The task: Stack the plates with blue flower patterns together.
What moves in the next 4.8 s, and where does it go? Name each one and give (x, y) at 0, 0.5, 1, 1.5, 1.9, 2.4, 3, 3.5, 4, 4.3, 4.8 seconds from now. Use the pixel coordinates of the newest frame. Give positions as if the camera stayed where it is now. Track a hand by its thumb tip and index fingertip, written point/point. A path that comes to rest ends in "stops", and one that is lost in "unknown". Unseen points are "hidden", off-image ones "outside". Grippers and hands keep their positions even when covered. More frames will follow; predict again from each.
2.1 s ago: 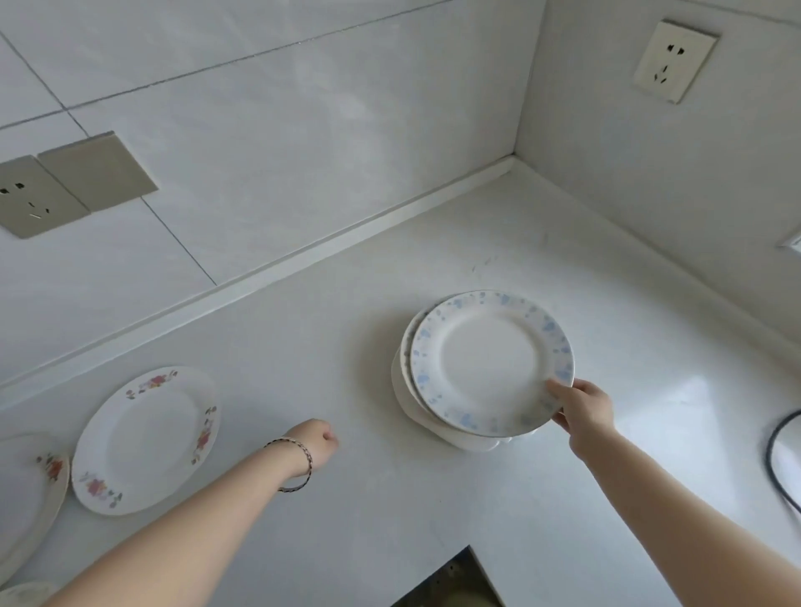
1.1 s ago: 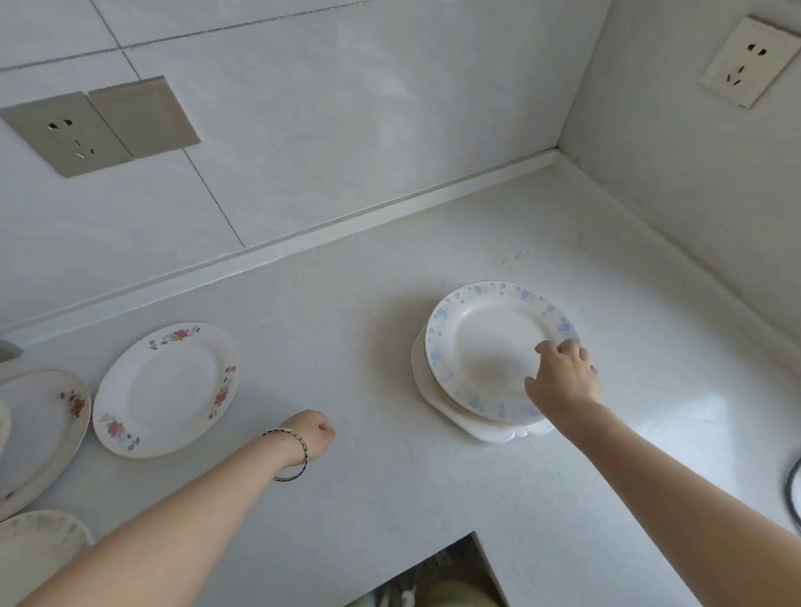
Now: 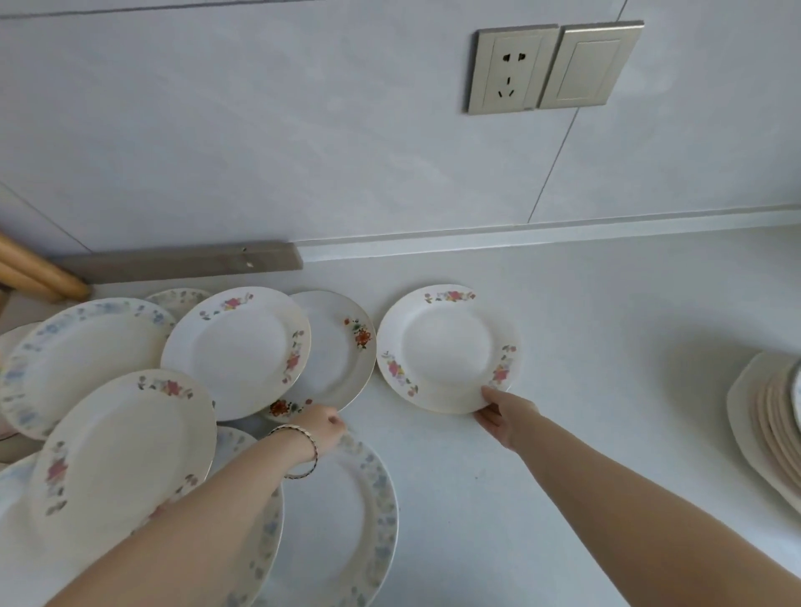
white plate with pink flowers: (448, 348) (517, 375) outside outside outside outside outside stops
white plate with pink flowers: (124, 461) (124, 461) (124, 461) (124, 461) (124, 461) (124, 461) (124, 461) (124, 461) (124, 461) (127, 463) (155, 434)
left hand: (335, 423)/(336, 437) (391, 425)/(393, 441) (591, 443)/(613, 461) (634, 440)/(654, 456) (623, 437)/(640, 454) (631, 442)/(651, 459) (601, 461)/(614, 477) (391, 510)/(401, 527) (135, 542)/(145, 556) (69, 563)/(69, 582) (68, 568)/(67, 589)
right hand: (474, 395)/(476, 394) (584, 402)/(589, 390) outside outside outside outside outside (566, 488)/(554, 467) (277, 482)/(279, 496) (180, 483)/(184, 482) (219, 436)/(223, 428)

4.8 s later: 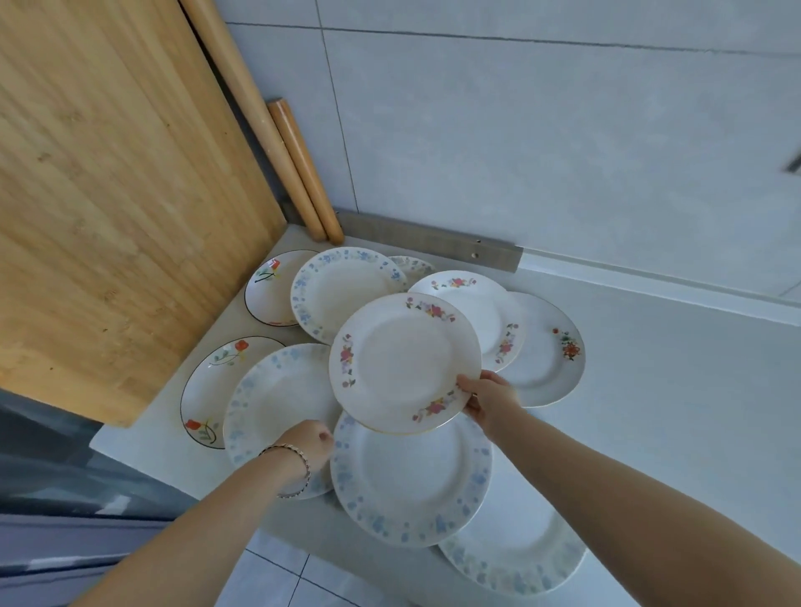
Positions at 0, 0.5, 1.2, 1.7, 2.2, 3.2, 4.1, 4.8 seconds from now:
white plate with pink flowers: (404, 363) (663, 408) outside outside outside outside stops
white plate with blue flower rim: (411, 469) (411, 469) (411, 469) (411, 469) (411, 469) (411, 469) (405, 456) (433, 461)
left hand: (324, 436)/(325, 451) (504, 416)/(505, 437) outside outside outside outside (359, 412)/(335, 411) (378, 403)/(378, 419)
right hand: (454, 385)/(462, 379) (750, 455)/(763, 453) outside outside outside outside (660, 495)/(663, 494) (678, 494)/(676, 500)

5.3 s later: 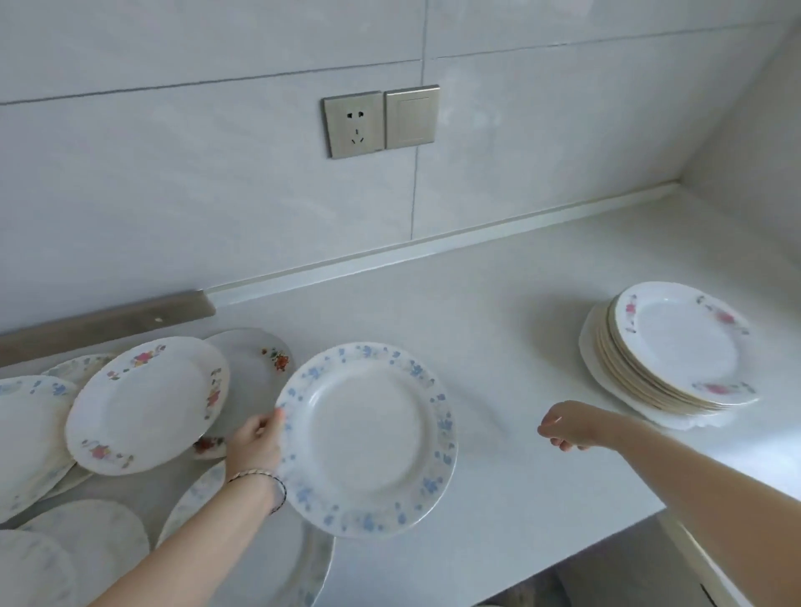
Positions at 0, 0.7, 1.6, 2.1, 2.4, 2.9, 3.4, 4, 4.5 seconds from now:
white plate with blue flower rim: (365, 439) (695, 343) (669, 348) (657, 349) (660, 337) stops
white plate with pink flowers: (148, 404) (148, 404) (148, 404) (148, 404) (148, 404) (148, 404) (148, 404) (152, 402) (224, 332)
left hand: (282, 410)/(289, 422) (621, 324)/(637, 333) (631, 335)/(620, 339) (641, 347)/(598, 316) (624, 341)/(610, 350) (418, 427)/(428, 438) (157, 501)/(158, 507) (142, 451)/(142, 444) (183, 391)/(175, 378)
right hand: (544, 428)/(550, 437) outside (786, 448)/(780, 459) (789, 455)/(781, 464) (767, 454)/(768, 460) (609, 430)/(606, 430) (398, 417)/(406, 420) (392, 424)/(402, 430) (450, 420)/(460, 424)

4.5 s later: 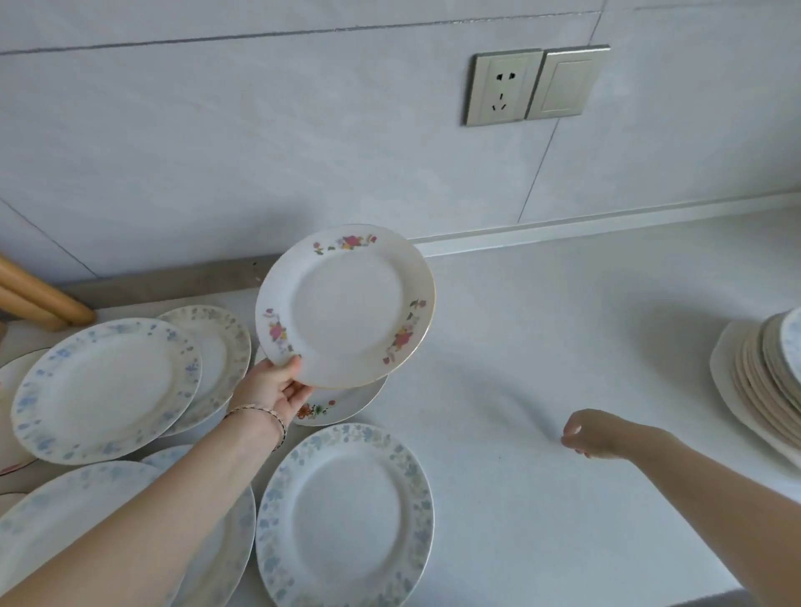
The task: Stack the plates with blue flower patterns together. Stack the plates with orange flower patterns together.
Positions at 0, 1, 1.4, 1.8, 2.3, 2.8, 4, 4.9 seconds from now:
white plate with pink flowers: (345, 305) outside outside outside outside stops
white plate with blue and beige floral rim: (344, 523) hidden hidden hidden hidden hidden (349, 526) (618, 415)
left hand: (301, 360)/(298, 347) outside outside outside outside/(761, 360) (797, 379)/outside (294, 454)/(283, 474) (511, 356)/(516, 380)
right hand: (562, 430)/(568, 435) outside outside outside outside outside (513, 443)/(519, 447) (702, 486)/(700, 498)

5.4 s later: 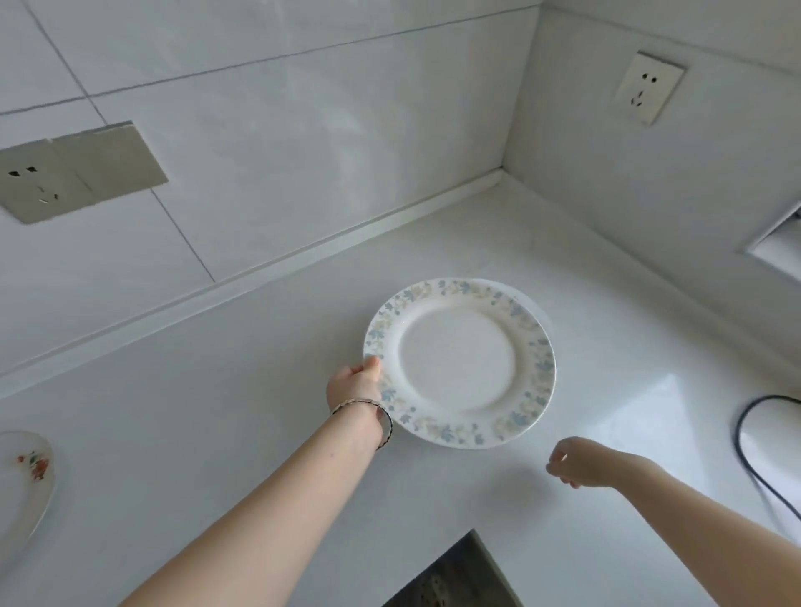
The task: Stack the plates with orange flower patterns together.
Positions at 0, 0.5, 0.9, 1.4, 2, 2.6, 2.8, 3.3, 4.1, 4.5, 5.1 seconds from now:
white plate with blue and beige floral rim: (459, 363) (476, 340) (478, 341) (483, 340) (499, 347) (499, 347) (499, 347) (499, 347) (499, 347) (499, 347) hidden
white plate with orange flowers: (10, 494) (10, 494) (10, 494) (10, 494) (10, 494) (10, 494) (10, 494) outside (291, 388) (453, 329) (482, 341)
left hand: (373, 357)/(379, 372) (413, 349)/(411, 360) (415, 350)/(404, 364) (439, 358)/(398, 335) (337, 438)/(343, 449) outside outside outside (224, 445)/(218, 435) (414, 365)/(412, 353) (444, 364)/(439, 380)
right hand: (550, 465)/(557, 473) (577, 459)/(581, 467) (562, 449)/(567, 459) (555, 448)/(562, 458) (479, 458)/(488, 461) (195, 511)/(223, 500) (160, 522)/(192, 513) (186, 509)/(211, 506) (430, 474)/(437, 487) (555, 461)/(565, 468) (551, 451)/(557, 456)

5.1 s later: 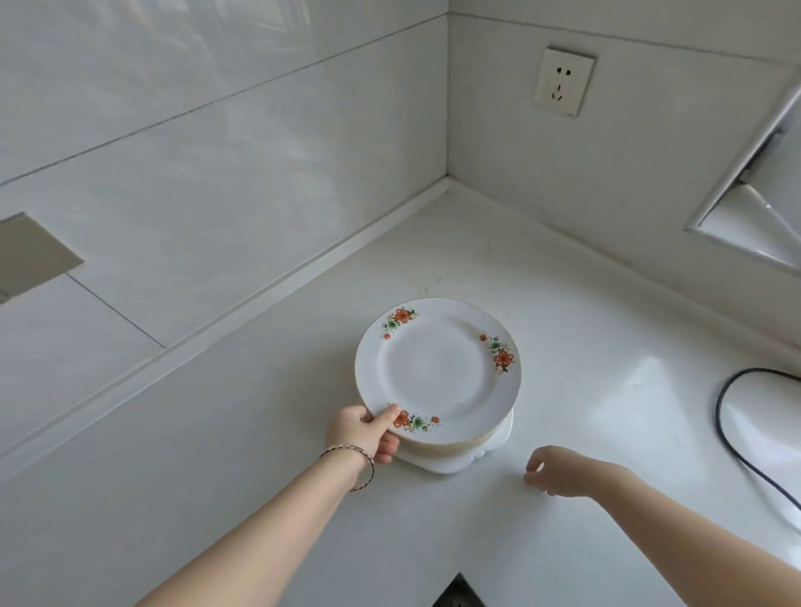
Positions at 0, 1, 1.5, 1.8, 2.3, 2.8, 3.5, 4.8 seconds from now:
white plate with blue flower rim: outside outside outside outside outside outside outside (452, 369)
left hand: (398, 405)/(393, 424) (332, 486)/(338, 496) outside outside outside outside outside (244, 508)/(250, 518)
right hand: (526, 474)/(533, 479) (462, 500)/(472, 496) (221, 604)/(241, 582) outside outside outside outside (521, 370)/(523, 374)

